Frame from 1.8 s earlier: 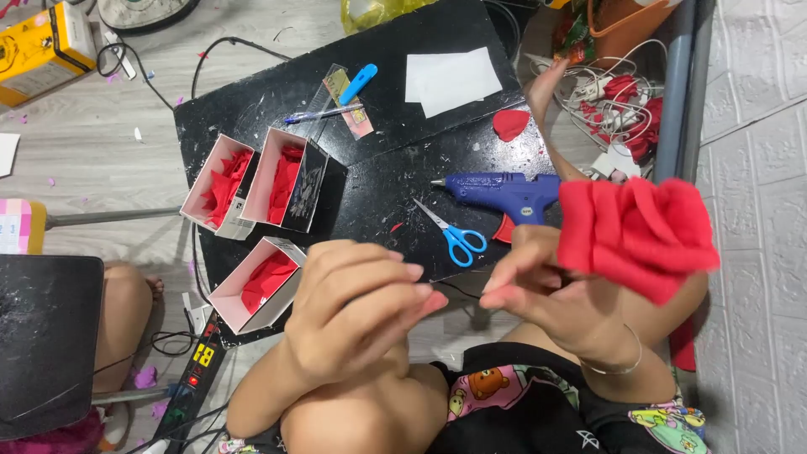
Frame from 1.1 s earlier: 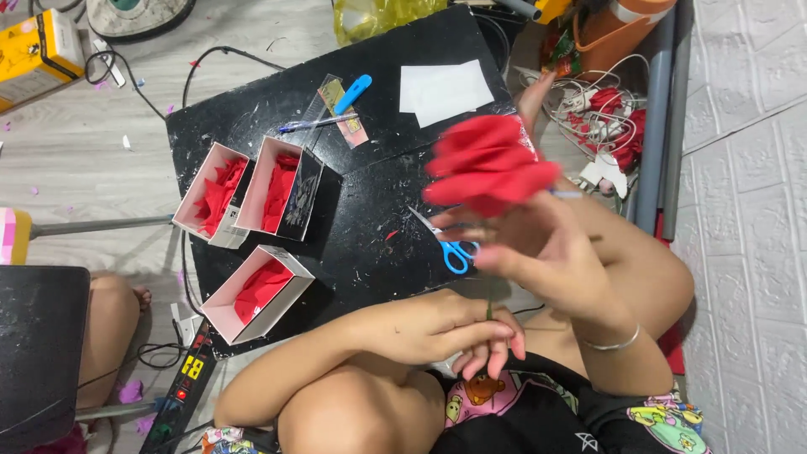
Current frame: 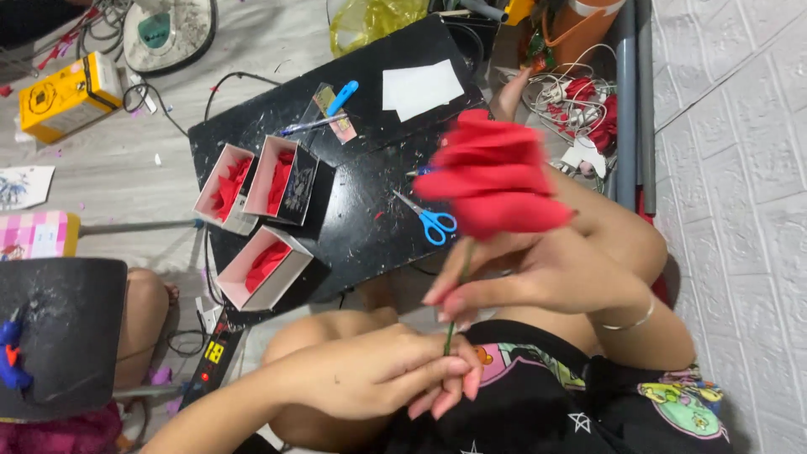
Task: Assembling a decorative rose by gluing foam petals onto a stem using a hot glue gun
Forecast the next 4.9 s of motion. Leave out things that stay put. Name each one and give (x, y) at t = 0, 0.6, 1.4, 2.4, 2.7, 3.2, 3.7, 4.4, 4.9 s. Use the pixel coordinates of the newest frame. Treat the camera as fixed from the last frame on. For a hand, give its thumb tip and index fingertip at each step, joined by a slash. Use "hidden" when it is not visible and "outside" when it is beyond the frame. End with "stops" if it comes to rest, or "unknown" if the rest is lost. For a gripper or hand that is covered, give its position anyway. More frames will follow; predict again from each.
red foam rose on a stem: (492, 179) (276, 231) (352, 282) (370, 358) (376, 362) (380, 391) (405, 374) (286, 285) (333, 335)
blue-handled scissors: (426, 218) (426, 218) (426, 218) (426, 218) (426, 218) (426, 218) (426, 218) (414, 211) (493, 227)
left hand: (454, 363)/(467, 396) (393, 372)/(416, 392) (431, 351)/(434, 337) (363, 404)/(359, 346) (373, 419)/(363, 350) (355, 453)/(371, 369) (378, 429)/(377, 334) (289, 348)/(289, 274) (319, 393)/(346, 282)
right hand: (440, 305)/(429, 280) (636, 240)/(608, 200) (541, 321)/(560, 324) (391, 359)/(388, 342) (393, 365)/(394, 351) (402, 397)/(406, 383) (428, 386)/(429, 381) (413, 232)/(420, 214) (468, 244)/(445, 205)

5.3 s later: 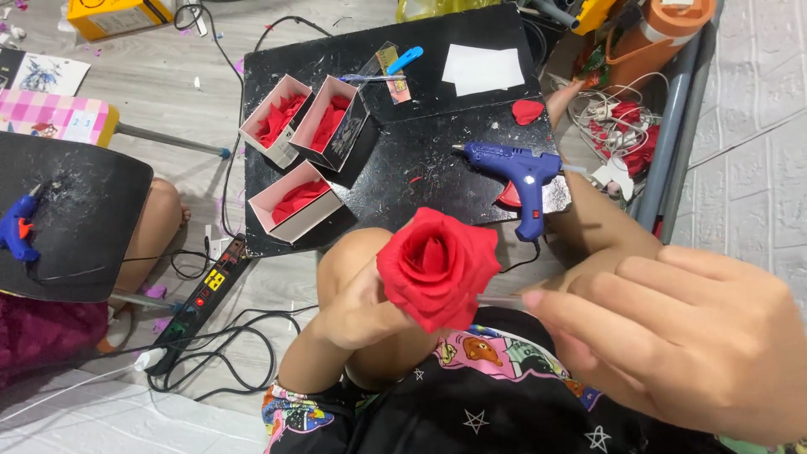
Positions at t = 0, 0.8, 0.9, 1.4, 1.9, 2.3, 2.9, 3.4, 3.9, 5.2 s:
red foam rose on a stem: (436, 267) (443, 267) (443, 267) (444, 273) (456, 300) (466, 306) (451, 279) (449, 265) (465, 291) (463, 274)
blue-handled scissors: (555, 305) (588, 311) (592, 308) (595, 311) (595, 338) (558, 339) (578, 352) (562, 326) (563, 334) (627, 325)
left hand: (432, 316)/(456, 237) (436, 319)/(457, 235) (434, 318)/(460, 232) (442, 327)/(460, 241) (443, 352)/(474, 282) (447, 359)/(490, 294) (449, 321)/(484, 255) (468, 308)/(478, 241) (458, 347)/(495, 276) (459, 314)/(488, 254)
right hand: (563, 318)/(538, 294) (573, 326)/(551, 290) (572, 328)/(548, 283) (576, 315)/(554, 286) (575, 360)/(527, 322) (528, 330)/(473, 355) (550, 339)/(489, 363) (541, 330)/(458, 317) (558, 314)/(451, 332) (528, 345)/(459, 357)

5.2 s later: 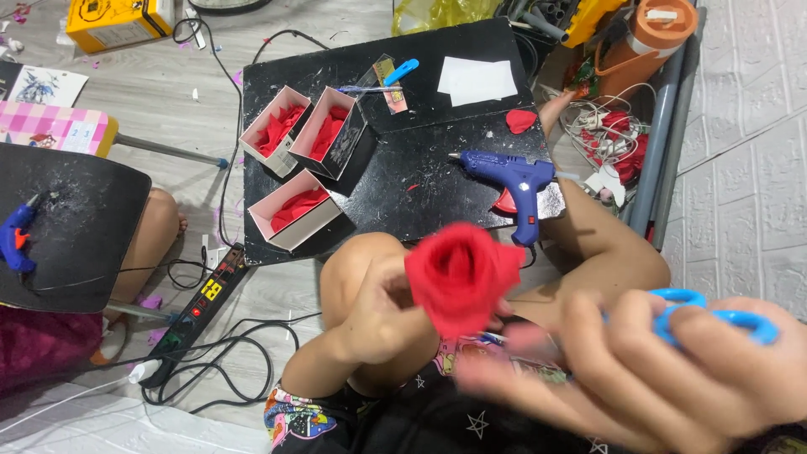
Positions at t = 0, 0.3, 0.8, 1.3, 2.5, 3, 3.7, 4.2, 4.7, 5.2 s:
red foam rose on a stem: (462, 277) (457, 261) (457, 262) (460, 255) (469, 284) (479, 286) (446, 237) (463, 244) (476, 258) (462, 261)
blue-handled scissors: (618, 322) (542, 319) (549, 320) (520, 301) (537, 330) (530, 331) (570, 382) (585, 319) (581, 336) (559, 318)
left hand: (458, 316)/(485, 258) (465, 304)/(479, 240) (460, 306)/(473, 240) (454, 306)/(456, 264) (469, 328)/(490, 256) (459, 331)/(477, 278) (456, 287)/(465, 212) (455, 317)/(471, 256) (463, 306)/(451, 237) (469, 310)/(438, 237)
right hand: (525, 344)/(459, 356) (533, 304)/(456, 304) (538, 318)/(446, 320) (508, 285)/(438, 272) (538, 322)/(477, 334) (529, 348)/(462, 321) (547, 365)/(508, 380) (610, 352)/(560, 305) (563, 349)/(555, 324) (560, 322)/(490, 293)

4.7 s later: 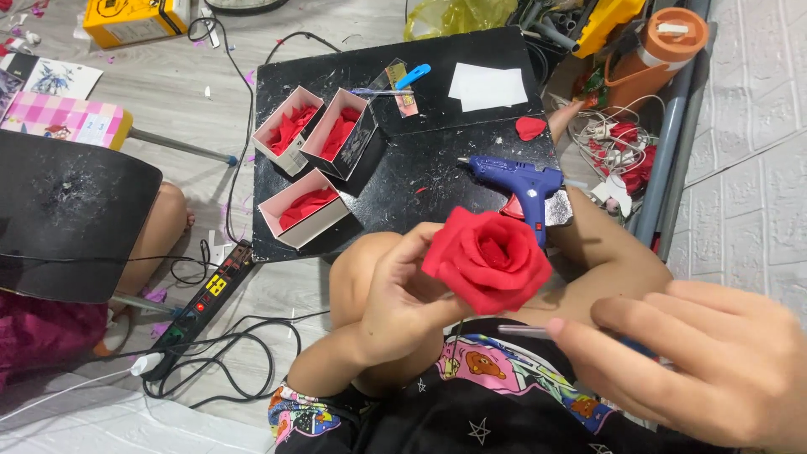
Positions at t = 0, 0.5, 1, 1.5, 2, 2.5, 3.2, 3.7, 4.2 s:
red foam rose on a stem: (489, 260) (476, 263) (484, 268) (464, 252) (474, 274) (462, 269) (483, 271) (467, 244) (467, 247)
blue-handled scissors: (600, 337) (579, 319) (555, 311) (551, 378) (547, 327) (593, 299) (475, 195) stops
large blue hot glue gun: (522, 182) (522, 182) (522, 182) (522, 182) (522, 182) (522, 182) (522, 177) (529, 177) (579, 180)
left hand: (475, 308)/(465, 239) (481, 312)/(452, 238) (483, 309)/(451, 254) (486, 301)/(427, 240) (484, 311)/(427, 253) (435, 291)/(441, 236) (447, 315)/(441, 249) (457, 293)/(437, 229) (446, 285)/(435, 229)
right hand: (576, 352)/(569, 327) (574, 325)/(505, 295) (541, 294)/(474, 288) (526, 373)/(479, 361) (515, 333)/(489, 317) (553, 306)/(558, 282) (520, 207)/(551, 196) (527, 205)/(538, 204) (576, 205)/(576, 222)

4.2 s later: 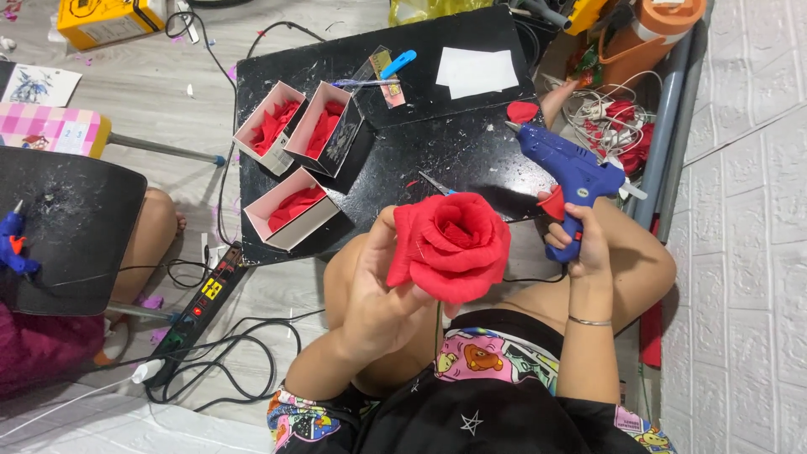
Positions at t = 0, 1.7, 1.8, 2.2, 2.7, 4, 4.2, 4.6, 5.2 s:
red foam rose on a stem: (450, 247) (446, 259) (445, 260) (441, 261) (442, 264) (394, 286) (394, 292) (402, 297) (417, 299)
large blue hot glue gun: (570, 166) hidden (591, 359) (585, 355) (595, 359) (552, 380) (558, 400) (545, 393) (549, 394)
left hand: (429, 290)/(417, 229) (420, 290)/(406, 262) (420, 291)/(405, 265) (420, 294)/(401, 268) (421, 294)/(402, 268) (387, 300)/(392, 257) (375, 293)/(397, 255) (365, 279)/(406, 254) (447, 342)/(392, 275)

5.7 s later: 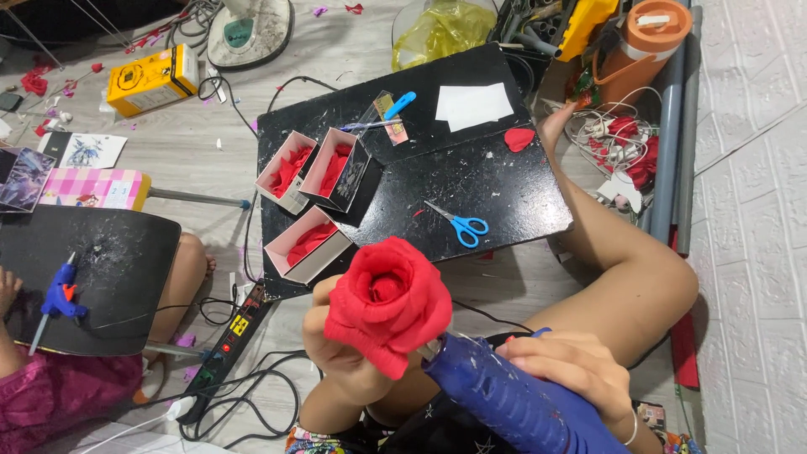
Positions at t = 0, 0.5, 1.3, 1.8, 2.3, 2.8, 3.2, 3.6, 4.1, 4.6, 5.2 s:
red foam rose on a stem: (387, 303) (378, 277) (389, 269) (402, 272) (400, 266) (405, 265) (435, 276) (447, 302) (438, 270) (415, 262) (429, 261)
blue-handled scissors: (459, 224) (459, 224) (459, 224) (459, 224) (459, 224) (459, 224) (459, 224) (459, 224) (447, 224) (463, 225) (491, 273)
large blue hot glue gun: (520, 401) (553, 394) (509, 192) stops
left hand: (406, 339)/(359, 311) (380, 317)/(349, 297) (381, 310)/(358, 287) (409, 311)/(394, 303) (411, 315)/(393, 306) (408, 311)/(407, 300) (418, 334)/(380, 257) (446, 354)/(440, 270) (428, 313)/(428, 245) (401, 282)/(410, 236) (414, 289)/(427, 237)
right hand: (530, 397)/(516, 365) (511, 413)/(535, 359) (521, 204)/(541, 209) (434, 315)/(422, 251) (403, 303)/(407, 261) (413, 318)/(415, 265) (443, 320)/(438, 252) (458, 334)/(448, 295) (445, 232)/(449, 210) (463, 231)/(465, 213) (478, 274)/(434, 269)

